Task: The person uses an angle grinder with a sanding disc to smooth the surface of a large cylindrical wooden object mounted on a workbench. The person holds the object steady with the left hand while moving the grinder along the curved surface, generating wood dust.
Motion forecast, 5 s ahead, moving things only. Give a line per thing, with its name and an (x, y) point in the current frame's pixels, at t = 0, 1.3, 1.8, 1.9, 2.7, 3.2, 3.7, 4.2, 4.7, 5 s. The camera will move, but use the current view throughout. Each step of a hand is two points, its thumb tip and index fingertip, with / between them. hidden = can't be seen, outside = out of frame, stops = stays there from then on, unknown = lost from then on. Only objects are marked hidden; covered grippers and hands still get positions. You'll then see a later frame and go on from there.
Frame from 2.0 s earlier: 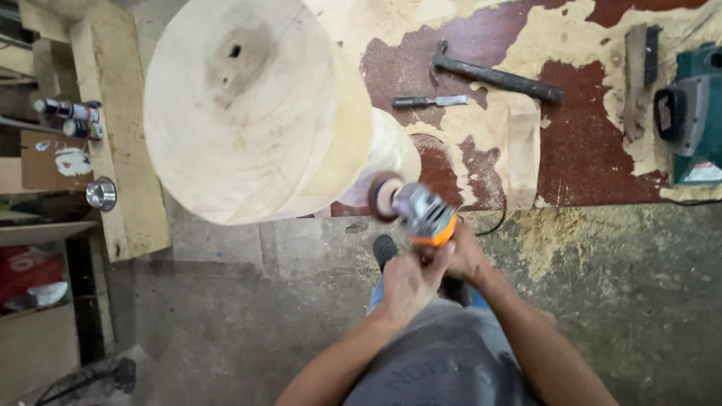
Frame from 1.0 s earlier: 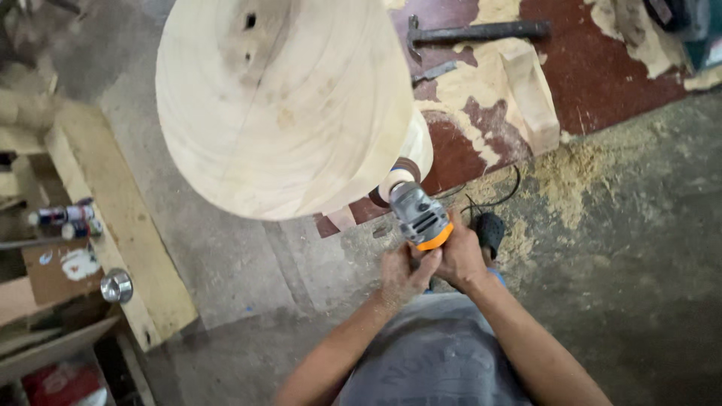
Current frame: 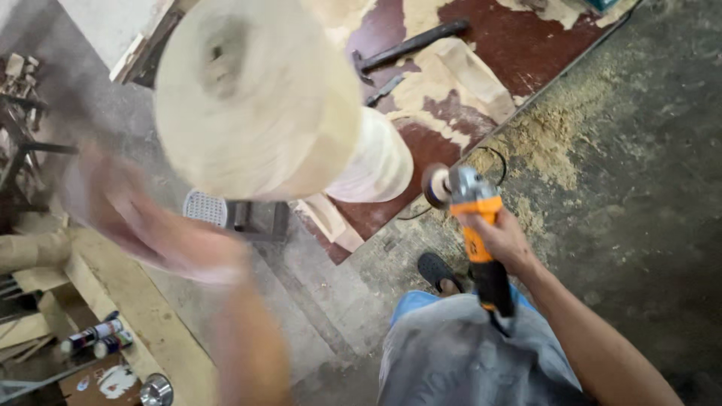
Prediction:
orange and black angle grinder: (477, 230) (444, 162) (425, 147) (427, 149) (421, 156) (434, 169) (419, 144) (432, 151) (422, 136) (434, 139)
left hand: (200, 189)/(138, 182) (251, 16)/outside (243, 12)/outside (243, 11)/outside (254, 9)/outside (251, 12)/outside (249, 13)/outside (246, 13)/outside (253, 25)/outside (254, 21)/outside
right hand: (462, 221)/(463, 210) (431, 144)/(429, 155) (407, 146)/(414, 135) (412, 146)/(415, 141) (411, 160)/(420, 145) (421, 160)/(416, 158) (408, 143)/(414, 131) (419, 139)/(419, 147) (410, 139)/(415, 124) (422, 131)/(420, 136)

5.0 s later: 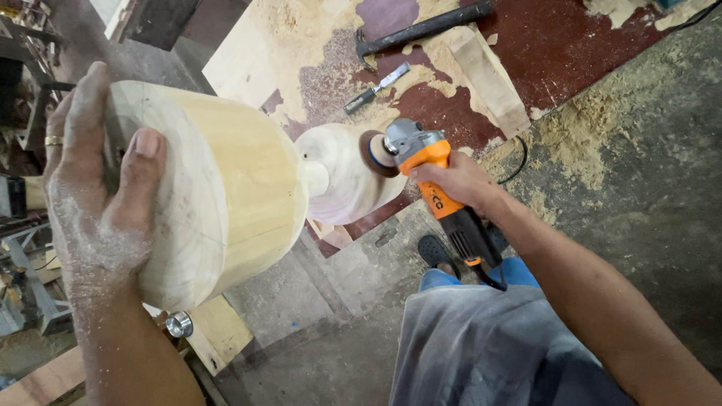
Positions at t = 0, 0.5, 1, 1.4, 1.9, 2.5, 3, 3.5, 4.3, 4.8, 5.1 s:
orange and black angle grinder: (431, 183) (424, 194) (433, 203) (407, 205) (433, 212) (418, 223) (402, 220) (420, 229) (425, 224) (404, 232) (411, 233)
large dumbbell-shaped wooden workpiece: (243, 187) (237, 191) (237, 191) (234, 189) (238, 191) (240, 190) (252, 190) (253, 202) stops
left hand: (154, 134)/(93, 78) (145, 135)/(84, 72) (145, 134)/(79, 79) (144, 129)/(78, 75) (139, 128)/(76, 65) (138, 125)/(85, 62) (154, 130)/(100, 62) (157, 141)/(106, 70) (157, 145)/(103, 76) (156, 152)/(106, 84) (154, 152)/(97, 83)
right hand: (416, 176)/(417, 173) (408, 195)/(411, 182) (418, 189)/(417, 186) (394, 211)/(405, 193) (420, 200)/(418, 201) (405, 216)/(402, 209) (388, 225)/(408, 205) (410, 217)/(408, 209) (413, 213)/(415, 206) (389, 234)/(399, 213) (405, 222)/(405, 216)

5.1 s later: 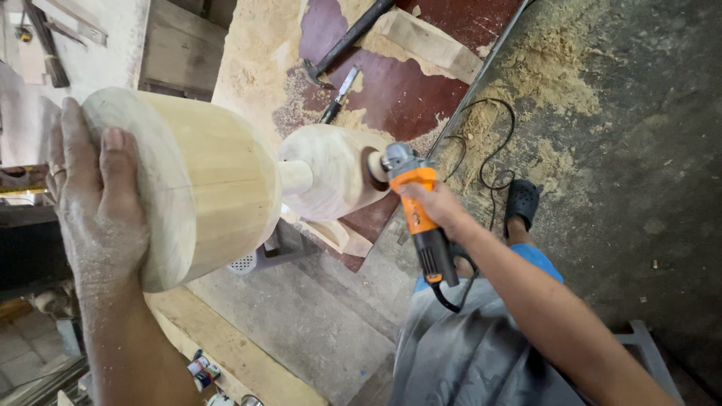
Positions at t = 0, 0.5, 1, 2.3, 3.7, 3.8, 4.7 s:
orange and black angle grinder: (416, 203) (392, 207) (414, 215) (416, 179) (409, 192) (414, 194) (405, 228)
large dumbbell-shaped wooden workpiece: (223, 185) (223, 186) (222, 185) (227, 185) (238, 186) (236, 191) (236, 183)
left hand: (113, 137)/(65, 107) (114, 136)/(65, 103) (104, 137)/(60, 104) (118, 130)/(72, 92) (131, 141)/(87, 86) (134, 137)/(89, 81) (127, 136)/(77, 82)
right hand: (404, 192)/(405, 191) (373, 213)/(393, 187) (401, 206)/(400, 200) (405, 172)/(406, 172) (395, 191)/(397, 179) (401, 187)/(401, 177) (396, 218)/(397, 208)

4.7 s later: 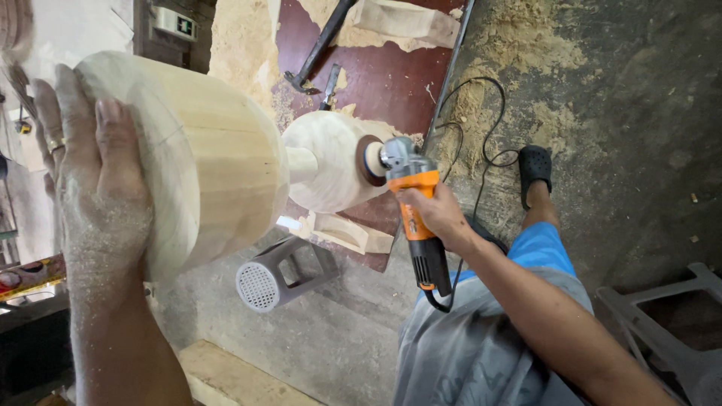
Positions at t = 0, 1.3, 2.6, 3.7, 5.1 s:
orange and black angle grinder: (414, 205) (399, 207) (422, 211) (397, 199) (413, 185)
large dumbbell-shaped wooden workpiece: (226, 165) (223, 172) (228, 167) (220, 148) (218, 146)
left hand: (105, 113)/(58, 81) (110, 119)/(59, 82) (109, 113)/(57, 76) (118, 82)/(49, 37) (114, 80)/(44, 29)
right hand: (402, 195)/(402, 189) (383, 209)/(393, 189) (410, 195)/(410, 197) (383, 203)/(390, 185) (403, 173)/(401, 168)

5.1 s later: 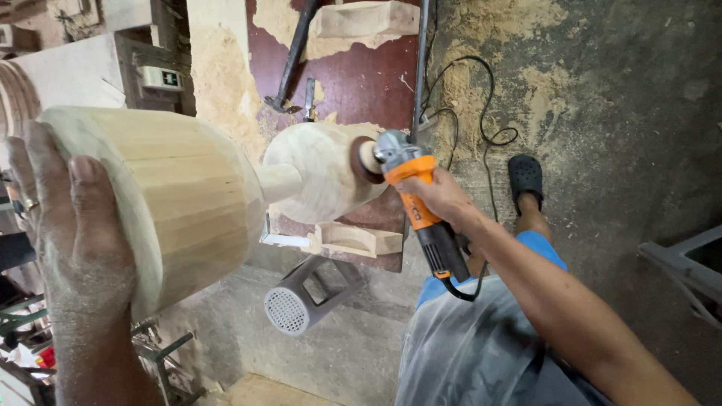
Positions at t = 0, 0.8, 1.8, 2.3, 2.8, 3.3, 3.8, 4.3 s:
orange and black angle grinder: (415, 196) (409, 213) (387, 213) (407, 216) (392, 207) (409, 217) (405, 225) (388, 230)
large dumbbell-shaped wooden workpiece: (199, 198) (200, 206) (199, 213) (197, 211) (200, 214) (199, 214) (197, 211) (194, 211)
left hand: (82, 160)/(31, 130) (84, 159)/(31, 96) (81, 157)/(29, 95) (82, 158)/(27, 96) (82, 158)/(29, 94) (84, 159)/(28, 99) (80, 155)/(25, 97) (77, 151)/(22, 89)
right hand: (401, 186)/(400, 181) (395, 210)/(394, 197) (369, 214)/(391, 194) (396, 208)/(393, 202) (377, 209)/(380, 193) (394, 209)/(396, 198) (389, 219)/(388, 207) (367, 236)/(387, 216)

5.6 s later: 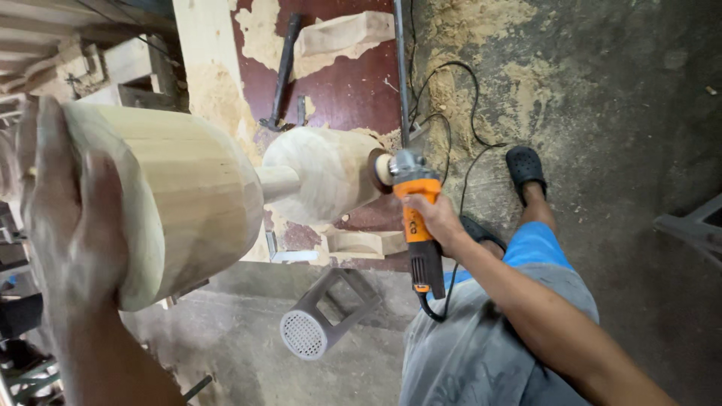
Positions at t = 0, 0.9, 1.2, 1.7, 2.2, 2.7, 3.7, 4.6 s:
orange and black angle grinder: (417, 212) (477, 137) (447, 151) (410, 167) (421, 177) (406, 157) (405, 152) (413, 168)
large dumbbell-shaped wooden workpiece: (196, 198) (211, 162) (220, 159) (225, 187) stops
left hand: (134, 175)/(61, 110) (217, 151)/(169, 114) (159, 156)/(123, 121) (106, 142)/(85, 128) (99, 133)/(81, 125) (105, 141)/(81, 132) (107, 139)/(84, 132) (103, 138)/(82, 123)
right hand: (409, 201)/(407, 201) (468, 115)/(464, 120) (426, 146)/(427, 141) (390, 172)/(393, 157) (404, 174)/(405, 175) (389, 161)/(392, 149) (390, 157)/(387, 148) (395, 174)/(398, 158)

